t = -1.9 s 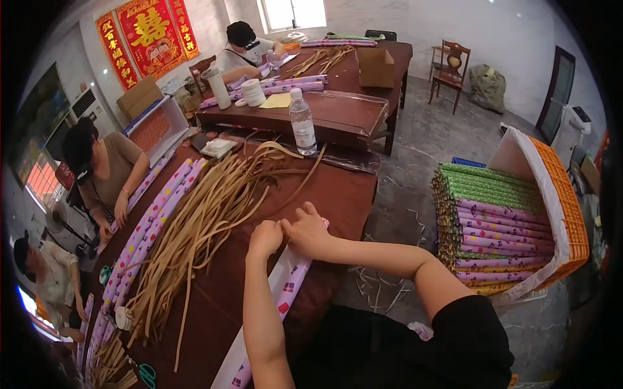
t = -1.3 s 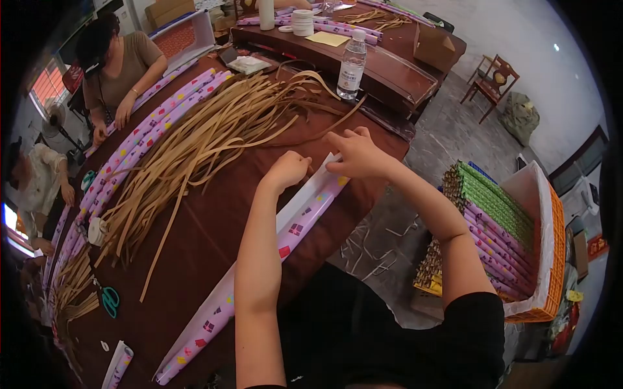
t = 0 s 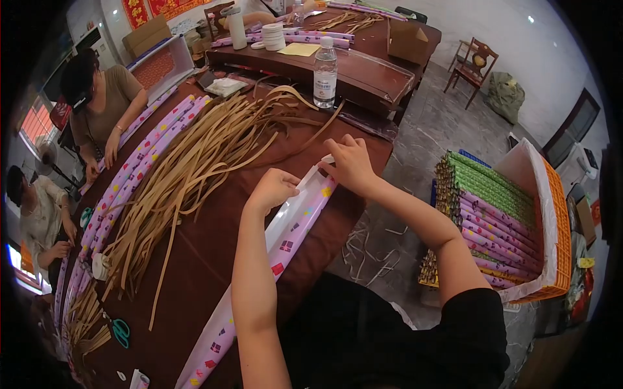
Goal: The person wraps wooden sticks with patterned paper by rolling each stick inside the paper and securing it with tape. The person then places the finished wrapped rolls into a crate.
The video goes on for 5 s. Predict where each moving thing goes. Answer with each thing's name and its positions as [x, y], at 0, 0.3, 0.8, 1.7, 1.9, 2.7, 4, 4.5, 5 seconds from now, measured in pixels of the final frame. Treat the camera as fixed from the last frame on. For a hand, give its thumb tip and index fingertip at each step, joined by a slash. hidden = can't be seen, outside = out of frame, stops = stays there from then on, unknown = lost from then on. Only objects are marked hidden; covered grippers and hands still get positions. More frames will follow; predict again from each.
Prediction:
purple patterned paper roll: [276, 253] [276, 253] [282, 251] [288, 236] [291, 237] stops
white tape roll: hidden hidden hidden hidden hidden [337, 145] [336, 147] [334, 146] [321, 150]
left hand: [298, 196]/[303, 186] [298, 195]/[301, 186] [308, 177]/[305, 175] [310, 171]/[307, 170] stops
right hand: [322, 166]/[327, 148] [319, 164]/[325, 147] [318, 165]/[326, 149] [322, 167]/[313, 156] [321, 169]/[312, 162] [317, 172]/[319, 168] [317, 164]/[316, 160] [316, 162]/[309, 158] [317, 154]/[309, 146]

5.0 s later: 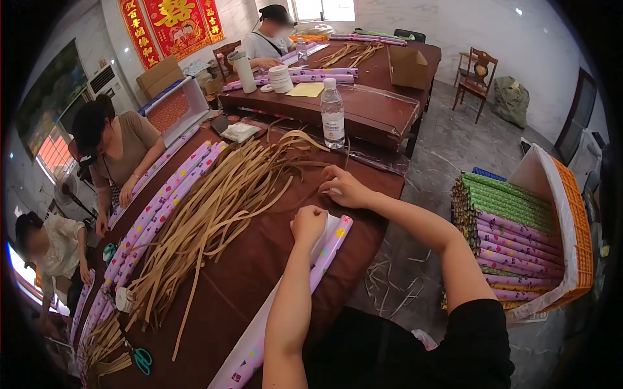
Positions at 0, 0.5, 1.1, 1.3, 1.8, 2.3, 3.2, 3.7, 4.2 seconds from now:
purple patterned paper roll: [312, 272] [312, 270] [312, 271] [312, 270] [312, 272] [302, 289] [282, 310] [287, 308] [272, 321]
white tape roll: [334, 193] [341, 199] [340, 196] [343, 192] [351, 182] stops
left hand: [324, 213]/[323, 215] [324, 213]/[321, 215] [325, 213]/[322, 214] [325, 213]/[321, 215] [322, 213]/[313, 207] [298, 188]/[303, 187] [268, 352]/[250, 339] [269, 349]/[252, 338] [252, 370]/[232, 359]
right hand: [331, 195]/[322, 189] [342, 210]/[332, 206] [336, 201]/[323, 186] [336, 196]/[323, 185] [261, 215]/[276, 226] [310, 297]/[305, 286] [310, 296]/[304, 281] [306, 327]/[291, 311] [286, 329]/[274, 318]

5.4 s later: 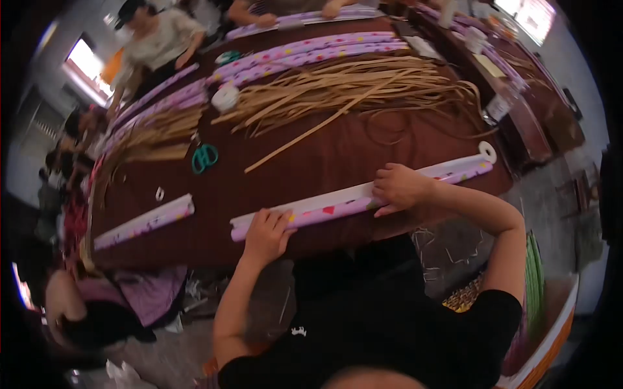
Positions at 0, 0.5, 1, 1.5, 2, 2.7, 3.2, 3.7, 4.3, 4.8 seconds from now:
purple patterned paper roll: [346, 203] [317, 214] [302, 218] [296, 218] [301, 220] [304, 220] [308, 217] stops
left hand: [292, 231]/[290, 213] [292, 234]/[288, 212] [280, 231]/[263, 221] [233, 224]/[215, 215] [231, 229]/[210, 217] [233, 229]/[211, 217] [227, 229]/[210, 213] [228, 224]/[220, 213] stops
right hand: [375, 211]/[377, 194] [246, 220]/[247, 215] [241, 222]/[237, 216] [237, 225]/[235, 221] [235, 226]/[235, 221] [235, 226]/[238, 222] [230, 213]/[236, 213] stops

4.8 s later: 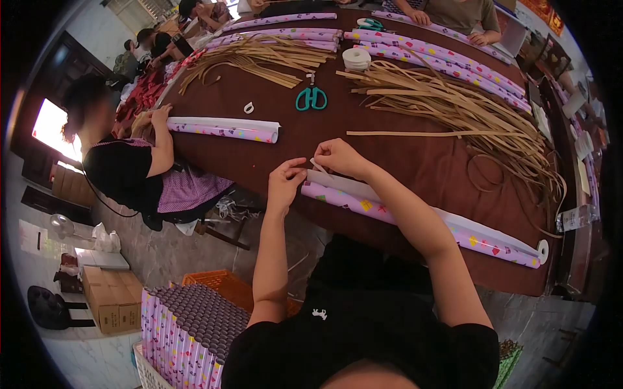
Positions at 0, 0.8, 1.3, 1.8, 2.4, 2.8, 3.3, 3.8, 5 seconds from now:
purple patterned paper roll: [382, 209] [453, 230] [461, 228] [461, 231] [448, 218] [440, 220] [447, 227] [449, 228] [456, 234]
white tape backing strip: [317, 164] [333, 166] [379, 161] hidden [556, 313] hidden hidden hidden hidden
left hand: [305, 171]/[304, 159] [379, 216]/[379, 203] [393, 226]/[400, 211] [397, 224]/[400, 209] [380, 212]/[382, 198] [376, 212]/[379, 198] [375, 214]/[378, 199] stops
right hand: [314, 159]/[317, 164] [323, 150]/[325, 153] [366, 103]/[369, 108] unknown

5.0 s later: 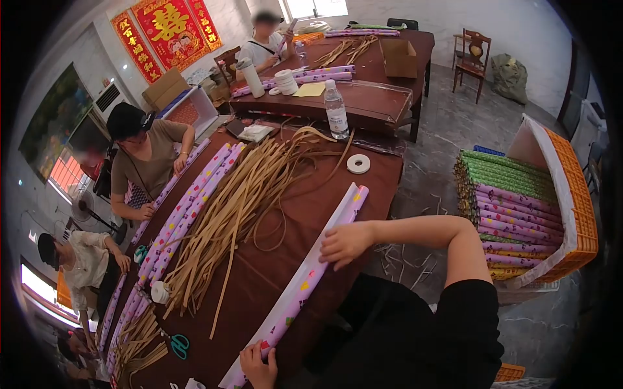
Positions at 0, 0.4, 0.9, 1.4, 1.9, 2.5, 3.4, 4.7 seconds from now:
purple patterned paper roll: [304, 284] [305, 278] [293, 296] [287, 290] [295, 281] [297, 294] [292, 303] [304, 285]
long brown strip: [271, 249] [271, 249] [271, 249] [271, 249] [271, 249] [271, 249] [268, 253] [377, 76]
left hand: [273, 350]/[260, 343] [274, 351]/[262, 343] [272, 348]/[260, 338] [270, 335]/[257, 322] [274, 332]/[263, 322] [280, 335]/[269, 324] [283, 337]/[269, 324] [287, 338]/[276, 325]
right hand: [335, 264]/[322, 254] [328, 274]/[319, 260] [330, 259]/[318, 251] [327, 250]/[315, 241] [326, 253]/[321, 241] [351, 171]/[362, 161] [262, 236]/[263, 231] [193, 57]/[189, 65]

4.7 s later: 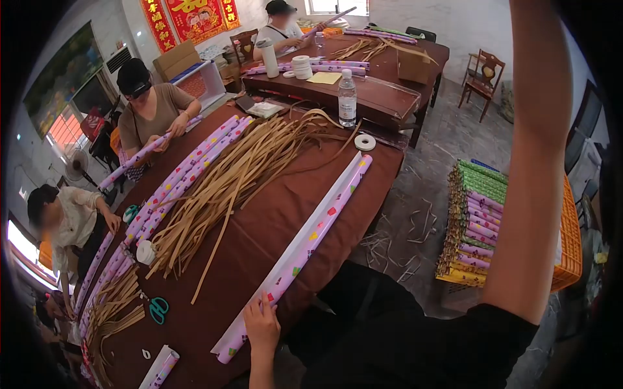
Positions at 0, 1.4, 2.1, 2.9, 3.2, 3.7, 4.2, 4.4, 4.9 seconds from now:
purple patterned paper roll: [297, 255] [269, 293] [262, 297] [263, 304] [266, 299] stops
long brown strip: [409, 51] [266, 313] [278, 322] [275, 323] [275, 320] stops
left hand: [273, 308]/[264, 293] [273, 309]/[259, 298] [222, 347]/[215, 342] [215, 348]/[213, 348] [213, 349]/[210, 349] [213, 348]/[213, 348] [213, 349]/[207, 345] [211, 348]/[200, 343] [211, 347]/[200, 343]
right hand: [252, 12]/[245, 18] [217, 325]/[218, 327] [227, 333]/[218, 335] [230, 339]/[218, 334] [232, 333]/[225, 330] [229, 326]/[227, 328] stops

